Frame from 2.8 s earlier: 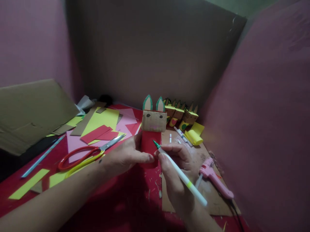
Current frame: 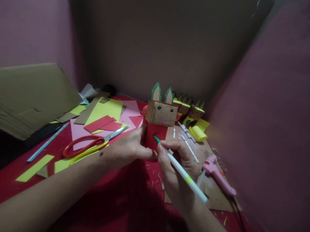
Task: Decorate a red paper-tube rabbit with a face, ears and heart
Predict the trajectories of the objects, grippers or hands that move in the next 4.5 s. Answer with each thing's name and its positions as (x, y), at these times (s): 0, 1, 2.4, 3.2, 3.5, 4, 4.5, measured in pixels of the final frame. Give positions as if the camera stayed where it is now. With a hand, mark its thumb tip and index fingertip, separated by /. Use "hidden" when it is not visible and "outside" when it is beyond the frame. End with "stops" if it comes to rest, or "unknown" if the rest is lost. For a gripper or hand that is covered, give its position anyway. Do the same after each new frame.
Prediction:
white marker with green tip: (181, 170) (198, 165) (195, 166) (196, 173) (194, 177) (191, 182) (191, 181)
right hand: (161, 148)/(160, 149) (173, 147)/(175, 151) (175, 142)/(175, 146) (173, 149)/(174, 156) (171, 153)/(172, 161) (167, 158)/(169, 163) (167, 156)/(170, 165)

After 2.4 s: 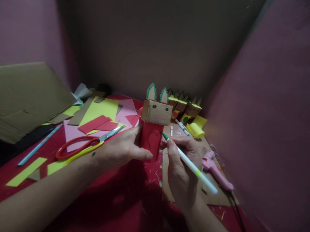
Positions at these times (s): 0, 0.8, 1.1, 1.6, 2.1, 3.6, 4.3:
white marker with green tip: (190, 164) (191, 170) (189, 175) (186, 179) (185, 179) (187, 179) (193, 176)
left hand: (157, 156)/(162, 137) (159, 156)/(160, 136) (159, 157)/(160, 133) (159, 156)/(161, 132) (158, 156)/(159, 135) (157, 155)/(160, 134) (159, 157)/(157, 140)
right hand: (170, 140)/(170, 144) (168, 147)/(169, 154) (166, 151)/(167, 159) (162, 156)/(163, 162) (162, 154)/(164, 164) (163, 156)/(165, 163) (168, 152)/(168, 158)

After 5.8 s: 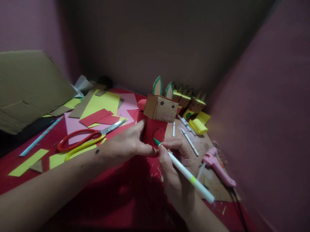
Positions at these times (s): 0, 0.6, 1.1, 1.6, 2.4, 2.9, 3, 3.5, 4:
white marker with green tip: (184, 171) (188, 175) (191, 177) (192, 174) (198, 172) (195, 173) (195, 173) (193, 174) (192, 175)
right hand: (162, 147)/(161, 151) (164, 150)/(164, 154) (166, 150)/(167, 157) (167, 150)/(169, 157) (173, 148)/(172, 152) (171, 149)/(171, 153) (170, 149)/(170, 154) (167, 151)/(169, 158) (167, 151)/(168, 157)

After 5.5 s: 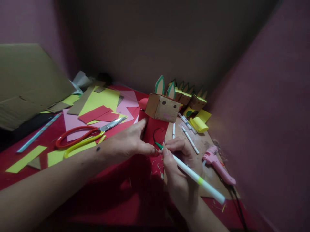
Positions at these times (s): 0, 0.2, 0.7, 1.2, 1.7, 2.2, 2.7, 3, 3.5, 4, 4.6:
white marker with green tip: (190, 172) (191, 173) (193, 173) (191, 172) (198, 173) (198, 171) (195, 172) (193, 172) (214, 160) (199, 161) (186, 172)
right hand: (165, 148)/(166, 155) (166, 149)/(168, 157) (166, 150)/(169, 157) (166, 149)/(168, 157) (172, 148)/(172, 153) (172, 147)/(172, 152) (170, 148)/(172, 155) (168, 148)/(171, 156) (185, 143)/(187, 148) (178, 142)/(179, 141) (171, 151)/(173, 148)

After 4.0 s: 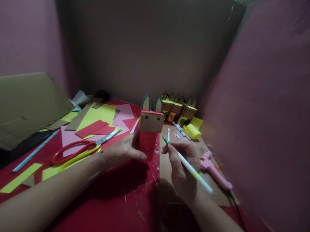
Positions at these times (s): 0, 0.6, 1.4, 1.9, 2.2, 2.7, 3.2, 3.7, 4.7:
white marker with green tip: (188, 165) (176, 177) stops
left hand: (151, 162)/(154, 142) (149, 161)/(152, 141) (148, 163)/(154, 145) (148, 166)/(152, 148) (148, 166)/(154, 148) (149, 166)/(154, 149) (150, 166)/(155, 150) (150, 165)/(154, 146) (150, 166)/(154, 150)
right hand: (169, 149)/(169, 148) (163, 158)/(163, 154) (161, 158)/(162, 156) (160, 158)/(162, 154) (160, 158)/(161, 154) (161, 158)/(162, 156) (161, 157)/(163, 154) stops

